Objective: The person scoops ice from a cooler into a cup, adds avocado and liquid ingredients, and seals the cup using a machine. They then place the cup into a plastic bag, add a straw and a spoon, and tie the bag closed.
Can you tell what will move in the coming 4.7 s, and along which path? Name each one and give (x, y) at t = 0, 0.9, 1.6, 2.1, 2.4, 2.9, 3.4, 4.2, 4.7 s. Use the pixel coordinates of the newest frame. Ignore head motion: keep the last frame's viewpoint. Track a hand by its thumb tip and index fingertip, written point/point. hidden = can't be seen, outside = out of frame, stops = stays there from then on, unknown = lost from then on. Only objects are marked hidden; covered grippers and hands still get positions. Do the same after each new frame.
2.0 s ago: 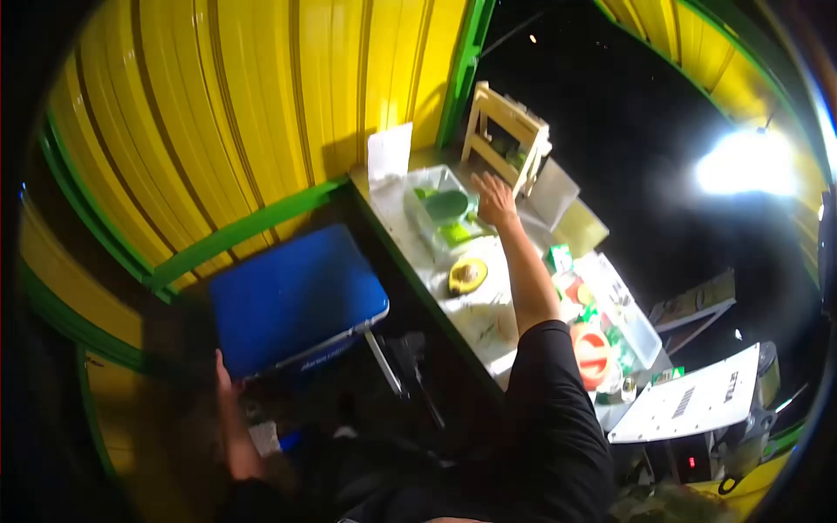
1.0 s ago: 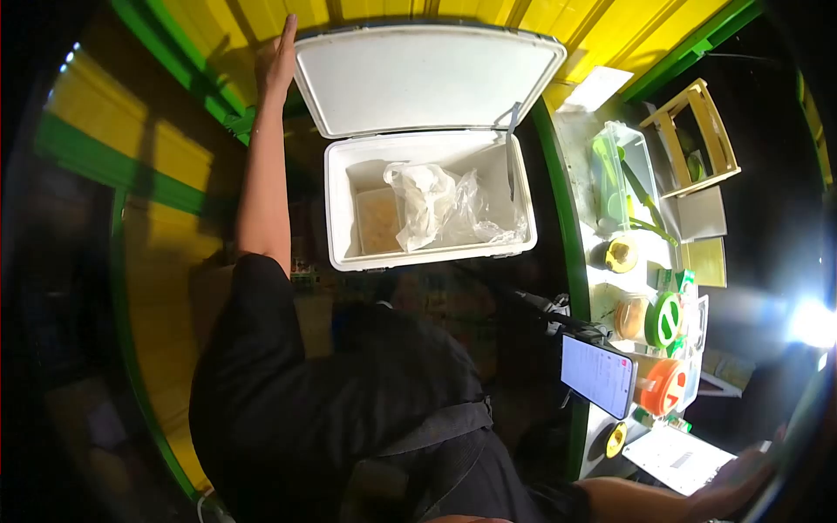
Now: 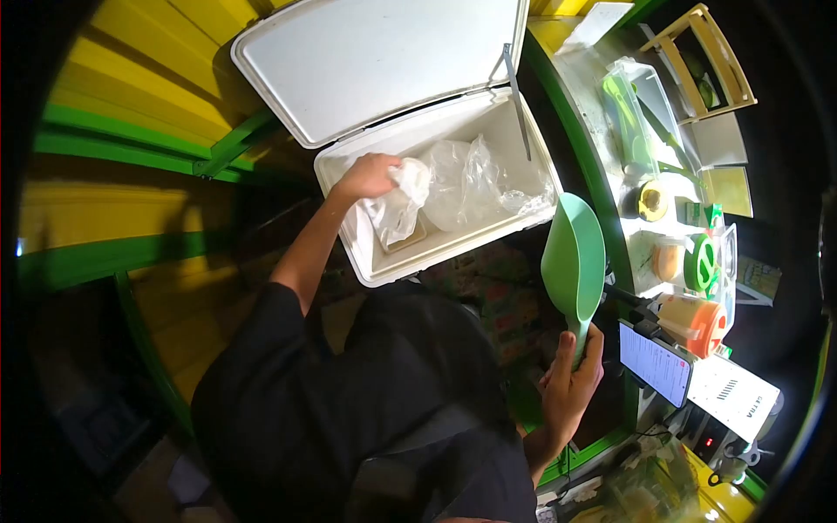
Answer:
green ice scoop: (573, 265) (492, 202) (460, 182) (453, 171) (485, 213) (493, 220) (527, 336) (653, 437) (693, 393)
crumpled white plastic bag: (399, 199) (379, 189) (379, 189) (379, 189) (379, 189) (379, 189) (379, 189) hidden hidden
clear plastic bag of ice: (468, 183) (474, 166) (466, 183) (468, 178) (472, 171) (461, 204) (461, 204) (461, 204) hidden
clear plastic cup: hidden hidden hidden hidden hidden hidden hidden (691, 350) (692, 330)
left hand: (395, 185)/(402, 170) (461, 190)/(485, 185) (456, 249)/(486, 243) (461, 220)/(487, 206) (451, 207)/(466, 185) (446, 221)/(451, 205) (462, 298)/(459, 296) (681, 365)/(693, 340) (692, 345)/(697, 318)
right hand: (571, 335)/(573, 327) (500, 231)/(518, 226) (459, 215)/(461, 208) (469, 220)/(486, 209) (489, 255)/(507, 251) (496, 268)/(513, 258) (531, 380)/(553, 369) (633, 461)/(642, 460) (676, 416)/(683, 415)

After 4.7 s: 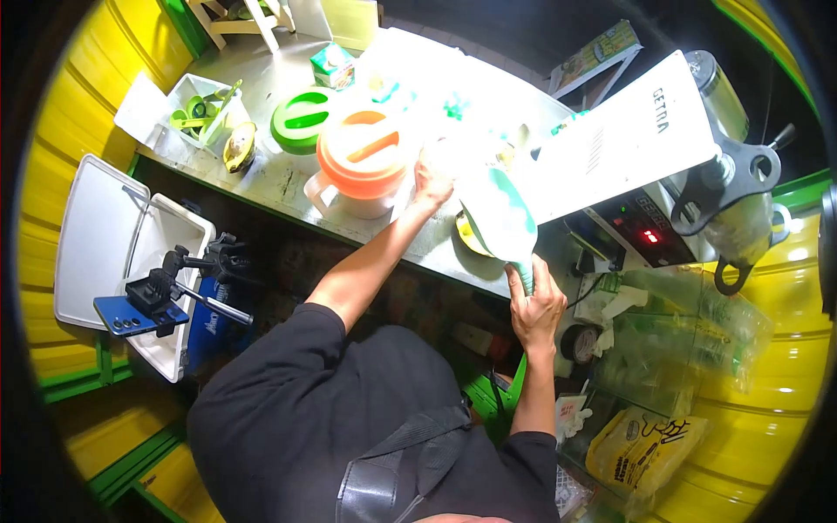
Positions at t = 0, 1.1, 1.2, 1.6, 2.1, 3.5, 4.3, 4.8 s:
green ice scoop: (500, 217) (514, 189) (511, 188) (509, 193) (508, 197) (497, 205) (486, 199) (499, 198)
clear plastic cup: (451, 157) (454, 166) (453, 167) (451, 170) (450, 172) stops
left hand: (471, 169)/(446, 140) (469, 176)/(465, 165) (477, 183)/(466, 165) (468, 185)/(455, 154) (464, 187)/(440, 153) (461, 200)/(421, 161) (459, 184)/(448, 170) (468, 193)/(437, 158)
right hand: (513, 271)/(532, 256) (537, 226)/(556, 223) (536, 226)/(554, 222) (531, 237)/(545, 224) (525, 238)/(542, 222) (519, 250)/(534, 232) (510, 245)/(524, 227) (521, 243)/(536, 224)

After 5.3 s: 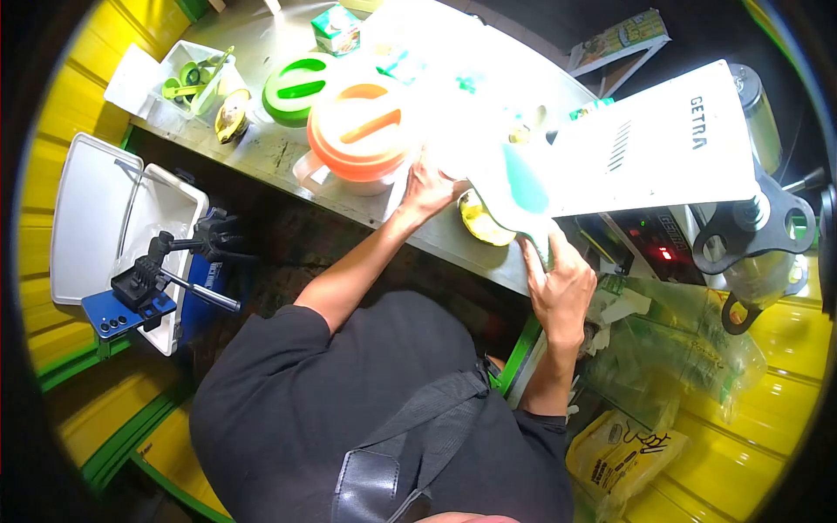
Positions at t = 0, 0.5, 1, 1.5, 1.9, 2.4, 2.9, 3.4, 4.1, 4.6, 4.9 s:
green ice scoop: (513, 191) (514, 187) (514, 191) (516, 193) (523, 195) (523, 200) (502, 180) (499, 109) (512, 119) (495, 136) (489, 146)
left hand: (474, 180)/(447, 143) (463, 173)/(458, 158) (472, 181)/(454, 150) (469, 180)/(448, 149) (473, 179)/(449, 146) (465, 170)/(455, 152) (472, 180)/(459, 143) (475, 183)/(457, 132) (481, 189)/(457, 126) (481, 186)/(466, 131) (481, 183)/(462, 131)
right hand: (528, 241)/(544, 228) (534, 240)/(553, 230) (532, 243)/(551, 228) (532, 245)/(553, 228) (538, 249)/(558, 230) (538, 255)/(554, 236) (523, 232)/(537, 223) (519, 171)/(515, 148) (521, 182)/(526, 163) (511, 193)/(515, 165) (502, 200)/(516, 188)

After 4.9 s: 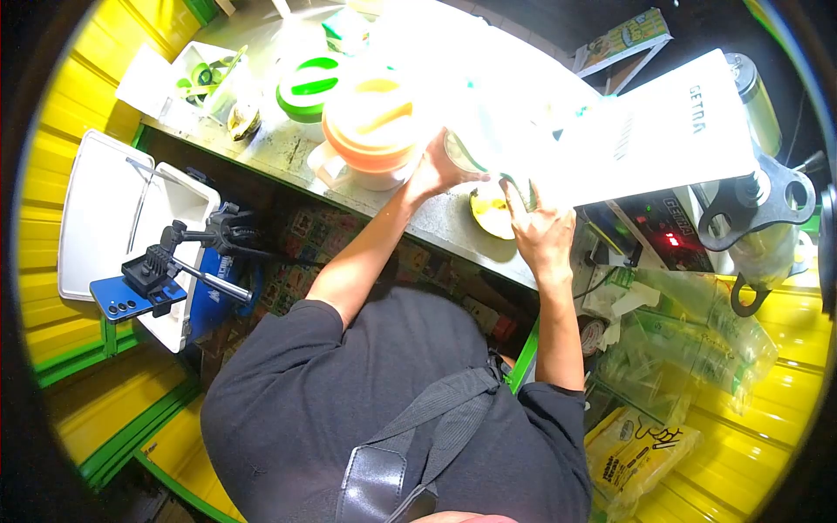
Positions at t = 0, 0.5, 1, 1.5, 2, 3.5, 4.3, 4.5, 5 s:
green ice scoop: (497, 137) (559, 168) (363, 329) (160, 273) (126, 202) (179, 81) stops
clear plastic cup: (468, 149) (448, 169) (468, 155) (468, 155) (468, 155) (468, 155) (454, 151) (469, 148) (434, 154)
pitcher with orange lid: (373, 127) (373, 127) (373, 127) (373, 127) (373, 127) (380, 122) (478, 257) (496, 273) (484, 245)
left hand: (490, 176)/(471, 126) (471, 209)/(444, 156) (360, 319)/(355, 301) (202, 339)/(201, 333) (181, 347)/(181, 342) (312, 318)/(313, 305) (445, 185)/(421, 135) (479, 186)/(459, 144) (449, 183)/(419, 129)
right hand: (511, 189)/(524, 178) (580, 239)/(592, 223) (411, 379)/(401, 347) (161, 311)/(159, 294) (109, 276)/(116, 248) (337, 159)/(332, 162) (526, 301)/(505, 315) (547, 320)/(527, 339) (545, 286)/(524, 306)

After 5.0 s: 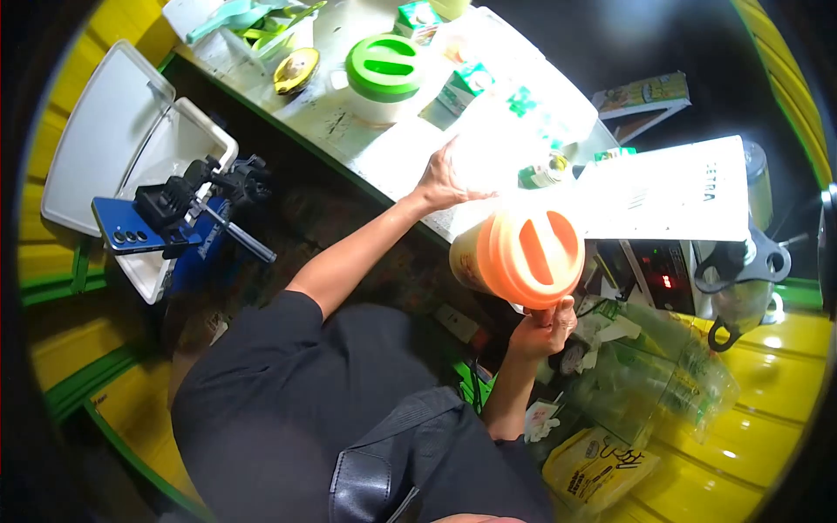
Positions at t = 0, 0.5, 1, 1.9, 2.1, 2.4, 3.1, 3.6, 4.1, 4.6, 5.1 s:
clear plastic cup: (481, 163) (425, 147) (416, 145) (413, 128) (408, 130) (405, 144) (455, 181) (598, 270) (636, 292) (619, 288) (605, 292)
pitcher with orange lid: (522, 255) (481, 207) (468, 195) (487, 179) (493, 159) (503, 137) (495, 133) stops
sliding metal sealer tray: hidden hidden hidden hidden hidden hidden hidden (609, 289) (570, 309) (562, 304) (558, 306)
left hand: (494, 194)/(476, 137) (444, 176)/(418, 121) (431, 169)/(404, 115) (436, 156)/(404, 101) (431, 158)/(400, 104) (431, 177)/(401, 115) (496, 235)/(478, 161) (620, 339)/(637, 275) (646, 351)/(661, 295) (626, 339)/(642, 285) (602, 334)/(634, 280)
right hand: (571, 299)/(547, 314) (543, 233)/(523, 266) (524, 207)/(512, 245) (551, 211)/(523, 212) (556, 195)/(533, 191) (555, 172)/(540, 171) (571, 246)/(562, 241) (591, 311)/(602, 300) (538, 348)/(562, 330) (592, 313)/(597, 295) (587, 313)/(593, 298)

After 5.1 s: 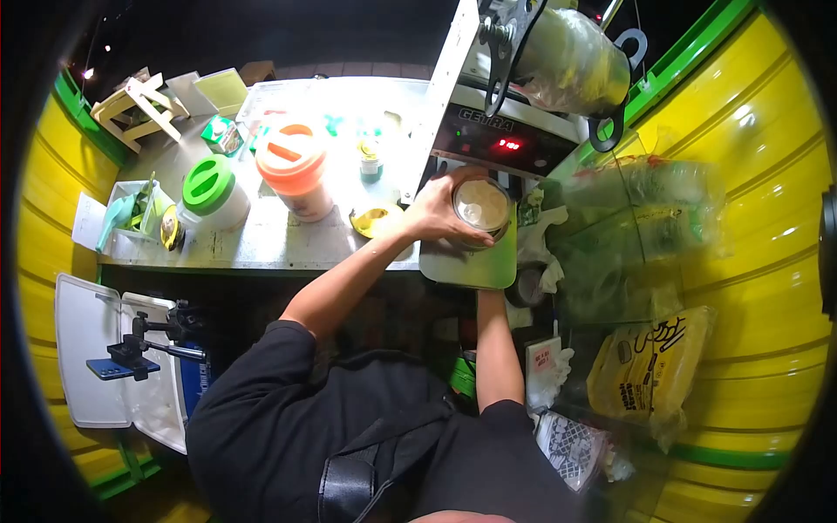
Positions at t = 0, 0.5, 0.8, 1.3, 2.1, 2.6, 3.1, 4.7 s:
clear plastic cup: (480, 205) (474, 213) (474, 213) (474, 213) (474, 213) (477, 199) (470, 170) hidden
sliding metal sealer tray: (467, 251) (468, 248) (466, 245) (467, 245) (473, 250) (474, 237) (474, 194) hidden
sealer lever with black grip: (612, 10) hidden hidden hidden hidden hidden hidden (682, 153)
left hand: (487, 243)/(483, 172) (453, 65)/(437, 1) (532, 79)/outside (501, 84)/(538, 26) (519, 41)/(537, 7) (520, 80)/(554, 12) (527, 89)/(549, 2) (521, 79)/outside
right hand: (498, 235)/(496, 219) (478, 232)/(481, 218) (461, 243)/(470, 229) (452, 289)/(455, 275) (475, 293)/(465, 287) (478, 276)/(466, 272) (480, 218)/(466, 217) (731, 191)/(703, 168)

